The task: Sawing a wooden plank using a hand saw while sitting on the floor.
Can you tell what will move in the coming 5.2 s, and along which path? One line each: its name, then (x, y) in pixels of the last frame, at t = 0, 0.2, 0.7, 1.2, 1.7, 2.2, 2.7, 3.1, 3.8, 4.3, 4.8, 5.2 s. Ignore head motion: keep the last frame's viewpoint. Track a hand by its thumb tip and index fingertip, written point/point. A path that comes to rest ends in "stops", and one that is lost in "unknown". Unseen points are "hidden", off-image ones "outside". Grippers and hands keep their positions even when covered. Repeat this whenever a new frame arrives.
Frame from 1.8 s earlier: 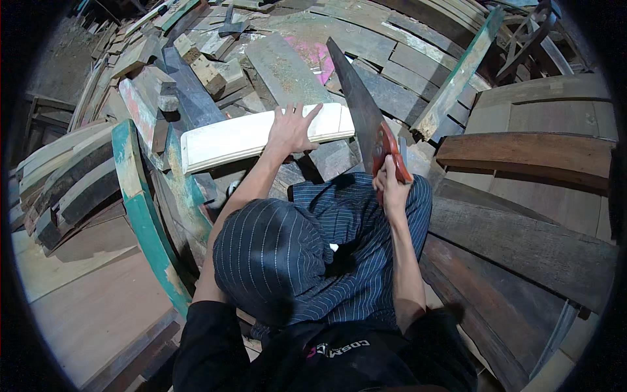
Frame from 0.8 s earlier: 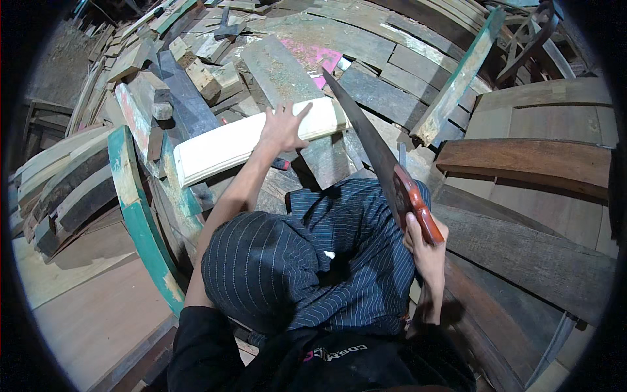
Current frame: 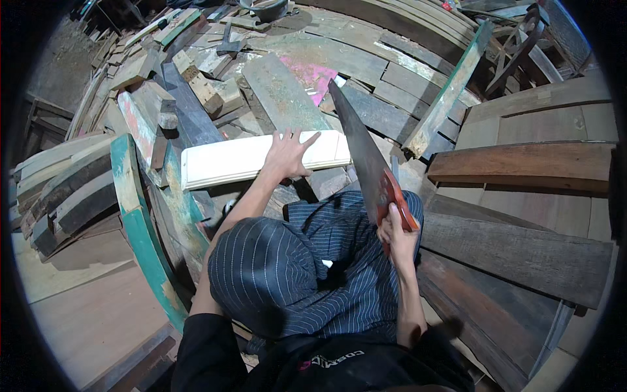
hand saw with red handle: (370, 165) (382, 184) (367, 157) (362, 141) (374, 179) (370, 173) (370, 140) (380, 187) (370, 151) (377, 173) (327, 128) (338, 112)
white wooden plank: (265, 157) (265, 152) (265, 158) (265, 151) (264, 153) (265, 155) (268, 149) (257, 155) (264, 152) (263, 154) (245, 144) (279, 112)
left hand: (305, 174)/(317, 133) (306, 170)/(318, 128) (308, 176)/(316, 135) (309, 173)/(317, 131) (308, 172)/(317, 130) (309, 174)/(318, 134) (312, 164)/(321, 123) (305, 166)/(316, 125) (315, 164)/(324, 123) (310, 164)/(319, 124) (335, 152)/(341, 120) (323, 145)/(322, 120)
right hand: (391, 208)/(386, 206) (409, 240)/(403, 243) (383, 197)/(380, 207) (375, 180)/(371, 190) (390, 229)/(386, 237) (385, 219)/(379, 223) (390, 177)/(387, 189) (406, 234)/(400, 241) (400, 187)/(395, 197) (399, 209)/(394, 220) (432, 225)/(426, 227) (432, 200)/(426, 201)

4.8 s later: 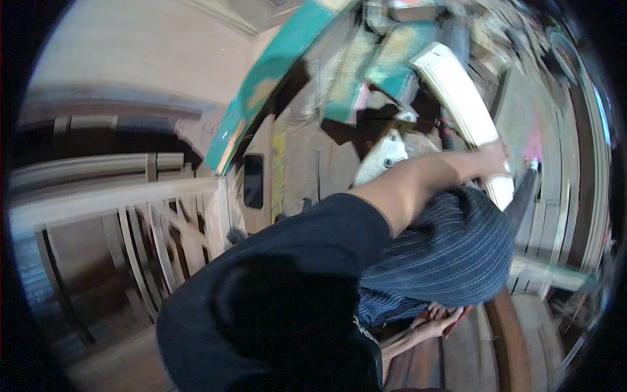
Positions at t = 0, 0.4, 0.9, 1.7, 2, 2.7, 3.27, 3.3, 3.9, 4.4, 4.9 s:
hand saw with red handle: (521, 201) (536, 208) (538, 194) (534, 211) (495, 261) (503, 262) (510, 248) (516, 242) (521, 243) (487, 274) (493, 272)
white wooden plank: (468, 113) (509, 138) (500, 127) (494, 134) (477, 135) (479, 139) (478, 134) (479, 136) (484, 146) (480, 143) (481, 141)
left hand: (494, 207)/(519, 202) (496, 193)/(515, 183) (515, 192)/(521, 190) (503, 201)/(520, 194) (483, 198)/(515, 185) (479, 187)/(513, 180) (477, 187)/(510, 180) (479, 191)/(511, 184) stops
right hand: (466, 324)/(463, 319) (486, 316)/(483, 311) (496, 311)/(492, 306) (483, 306)/(479, 301) (468, 306)/(455, 311) (478, 291)/(473, 289) (481, 287)/(478, 280) (493, 274)/(488, 269) (499, 260)/(492, 259) (451, 310)/(451, 305) (452, 303)/(450, 303)

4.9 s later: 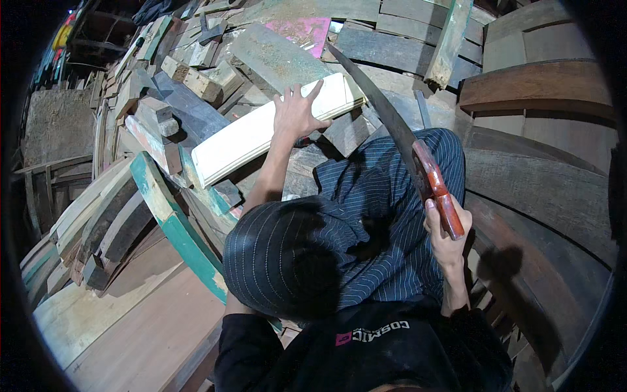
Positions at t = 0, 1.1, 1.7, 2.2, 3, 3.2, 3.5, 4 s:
hand saw with red handle: (402, 135) (405, 116) (431, 94) (391, 110) (380, 113) (396, 130) (375, 83) (370, 81)
right hand: (425, 202)/(428, 201) (431, 176)/(434, 175) (464, 154)/(460, 143) (420, 164)/(417, 154) (403, 173)/(402, 165) (421, 185)/(416, 176) (406, 130)/(403, 138) (400, 124)/(399, 135)

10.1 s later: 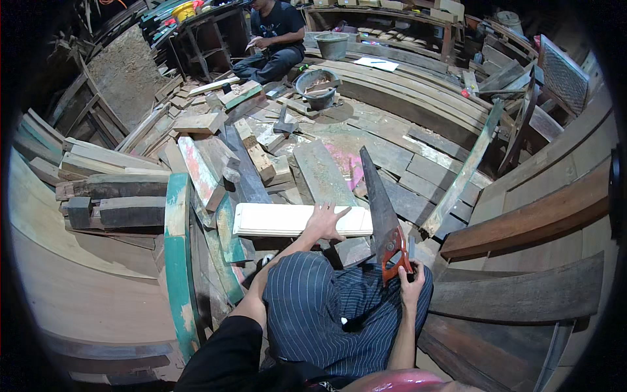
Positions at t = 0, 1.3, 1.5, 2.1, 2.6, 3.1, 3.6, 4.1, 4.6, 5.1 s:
hand saw with red handle: (386, 218) (379, 217) (379, 217) (381, 210) (383, 217) (371, 216) (371, 216) (371, 216) (382, 216) (384, 214)
white wooden plank: (304, 220) (300, 220) (290, 217) (302, 219) (301, 220) (302, 220) (304, 219) (308, 220) (302, 220) (303, 219)
right hand: (401, 266)/(408, 261) (390, 223)/(410, 193) (331, 187)/(331, 132) (387, 259)/(394, 243) (391, 268)/(419, 260) (379, 194)/(389, 156) (364, 188)/(366, 142) (417, 184)/(447, 147) (395, 255)/(414, 240) (389, 270)/(399, 267)

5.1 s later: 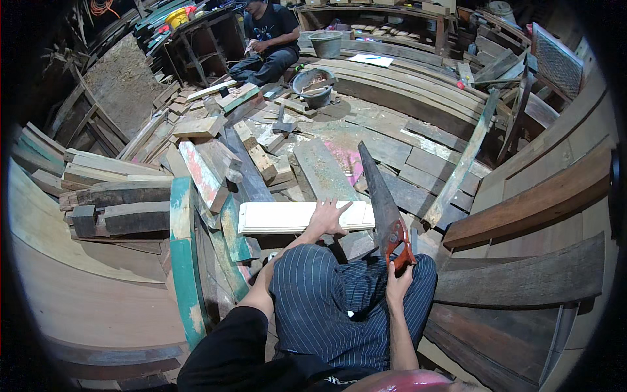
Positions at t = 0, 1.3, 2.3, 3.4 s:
left hand: (346, 234)/(351, 202) (336, 232)/(343, 201) (347, 235)/(353, 202) (282, 263)/(286, 252)
right hand: (393, 263)/(403, 260) (365, 129)/(382, 97) (400, 229)/(415, 210) (394, 257)/(405, 255)

